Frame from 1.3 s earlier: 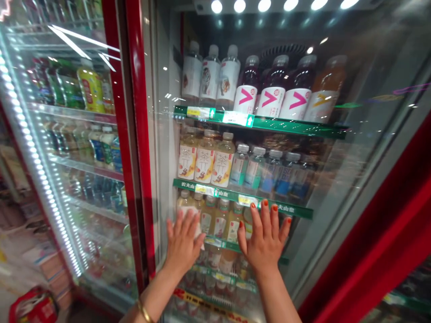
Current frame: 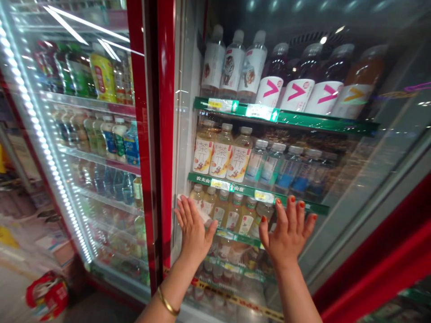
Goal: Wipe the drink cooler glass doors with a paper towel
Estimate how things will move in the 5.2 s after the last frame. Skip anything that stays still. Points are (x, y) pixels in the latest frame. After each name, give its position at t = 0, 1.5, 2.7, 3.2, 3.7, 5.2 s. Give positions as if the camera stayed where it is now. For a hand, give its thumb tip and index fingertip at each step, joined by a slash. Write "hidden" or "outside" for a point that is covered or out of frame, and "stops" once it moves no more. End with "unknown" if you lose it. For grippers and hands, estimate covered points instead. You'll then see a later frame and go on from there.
white paper towel: (197, 212) (234, 191) (265, 208) (279, 219) (303, 196) (328, 196)
left hand: (216, 220)/(190, 201) (241, 201)/(240, 179) (272, 225)/(291, 212) (281, 237)/(300, 228) (305, 223)/(320, 196) (247, 194)/(254, 174)
right hand: (263, 216)/(277, 201) (278, 230)/(292, 210) (310, 245)/(335, 231) (321, 255)/(348, 240) (281, 229)/(292, 216) (288, 207)/(307, 186)

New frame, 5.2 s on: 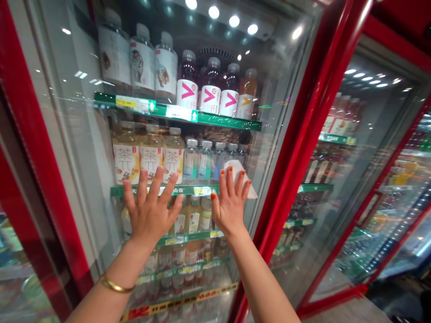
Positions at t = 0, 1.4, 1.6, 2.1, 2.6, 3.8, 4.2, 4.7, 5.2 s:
white paper towel: (238, 179) (191, 193) (242, 186) (217, 168) (171, 149) (195, 206) (189, 233) (208, 250) (205, 252)
left hand: (180, 195)/(177, 175) (154, 194)/(146, 174) (152, 198)/(138, 174) (134, 209)/(118, 191) (110, 222)/(85, 204) (126, 215)/(118, 198) (153, 214)/(150, 197) (156, 219)/(153, 202) (154, 220)/(153, 203)
right hand: (217, 195)/(225, 175) (174, 210)/(172, 190) (215, 192)/(233, 177) (190, 184)/(202, 161) (148, 179)/(142, 150) (178, 219)/(175, 199) (168, 246)/(167, 225) (190, 257)/(197, 238) (185, 261)/(197, 243)

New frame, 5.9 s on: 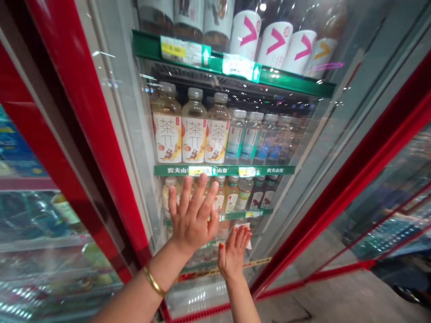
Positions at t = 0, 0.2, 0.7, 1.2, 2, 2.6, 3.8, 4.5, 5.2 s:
white paper towel: (244, 235) (242, 235) (244, 237) (248, 232) (278, 199) (269, 205) (257, 204) (154, 223) (288, 186)
left hand: (211, 205)/(215, 184) (210, 206)/(214, 184) (211, 208)/(214, 185) (211, 206)/(215, 185) (202, 203)/(219, 186) (202, 203)/(216, 184) (180, 219)/(170, 203) (171, 267)/(149, 252) (181, 250)/(168, 241)
right hand: (221, 241)/(232, 228) (222, 241)/(234, 229) (222, 241)/(236, 230) (228, 239)/(241, 224) (253, 219)/(262, 197) (248, 225)/(254, 203) (224, 215)/(232, 195) (169, 241)/(146, 228) (258, 200)/(271, 182)

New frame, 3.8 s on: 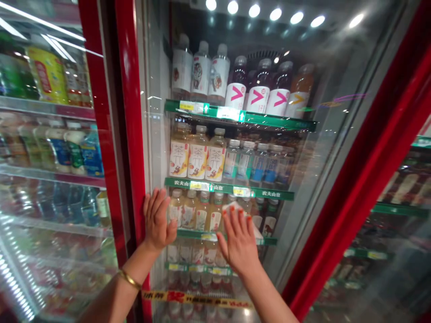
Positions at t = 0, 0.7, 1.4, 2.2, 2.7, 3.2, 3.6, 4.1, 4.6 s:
white paper towel: (241, 218) (158, 219) (272, 205) (263, 263) (273, 286) (268, 289) (267, 293) (227, 272) (233, 281)
left hand: (175, 217)/(168, 199) (162, 260)/(149, 239) (174, 252)/(164, 236) (189, 254)/(186, 248) (193, 288)/(193, 286) (198, 283)/(196, 287) (199, 285)/(193, 288) (176, 290)/(170, 291) (186, 291)/(176, 294)
right hand: (213, 224)/(218, 205) (165, 237)/(152, 222) (248, 217)/(255, 200) (247, 264)/(248, 257) (256, 280)/(264, 277) (251, 283)/(261, 285) (249, 285)/(260, 283) (211, 279)/(209, 268) (218, 281)/(220, 276)

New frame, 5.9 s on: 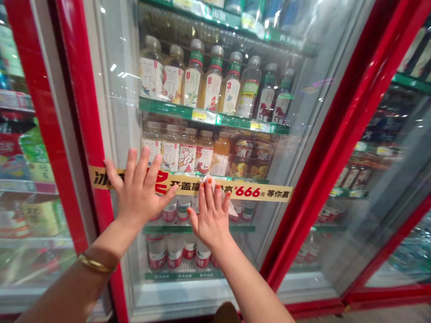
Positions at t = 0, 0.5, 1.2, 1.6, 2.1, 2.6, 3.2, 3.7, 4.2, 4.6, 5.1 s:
white paper towel: (217, 194) (232, 215) (284, 194) (282, 203) (249, 196) (233, 202) (270, 209) (270, 212) (239, 197) (283, 193) (245, 184)
left hand: (178, 186)/(160, 157) (173, 186)/(159, 158) (170, 187)/(159, 159) (171, 186)/(160, 160) (145, 198)/(138, 177) (147, 200)/(137, 180) (146, 201)/(135, 180) (165, 210)/(156, 189) (165, 210)/(155, 191) (165, 210)/(156, 191) (162, 208)/(157, 190)
right hand: (195, 207)/(206, 184) (219, 225)/(219, 210) (257, 200)/(276, 185) (251, 206)/(272, 191) (217, 209)/(234, 188) (211, 213)/(217, 193) (244, 212)/(263, 198) (245, 218)/(264, 204) (218, 213)/(228, 193) (256, 199)/(276, 184) (217, 197)/(229, 177)

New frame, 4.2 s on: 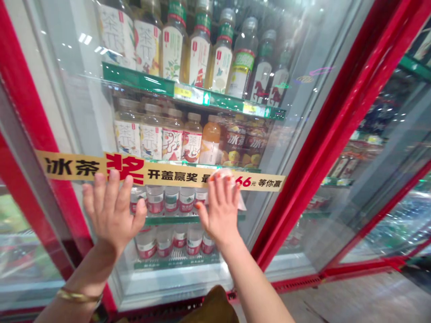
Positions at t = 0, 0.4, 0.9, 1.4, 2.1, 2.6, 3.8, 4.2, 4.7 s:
white paper towel: (228, 187) (274, 181) (234, 172) (182, 170) (122, 212) (139, 208) (218, 155) (216, 158) (235, 167)
left hand: (145, 201)/(128, 181) (145, 201)/(129, 181) (140, 200)/(130, 180) (131, 225)/(98, 206) (133, 231)/(87, 216) (129, 227)/(109, 206) (153, 174)/(136, 148) (180, 167)/(174, 137) (197, 167)/(198, 137)
right hand: (205, 204)/(216, 183) (245, 189)/(267, 172) (204, 187)/(217, 165) (152, 188)/(148, 159) (127, 233)/(99, 221) (141, 229)/(114, 221) (211, 175)/(211, 151) (204, 184)/(201, 159) (214, 183)/(221, 160)

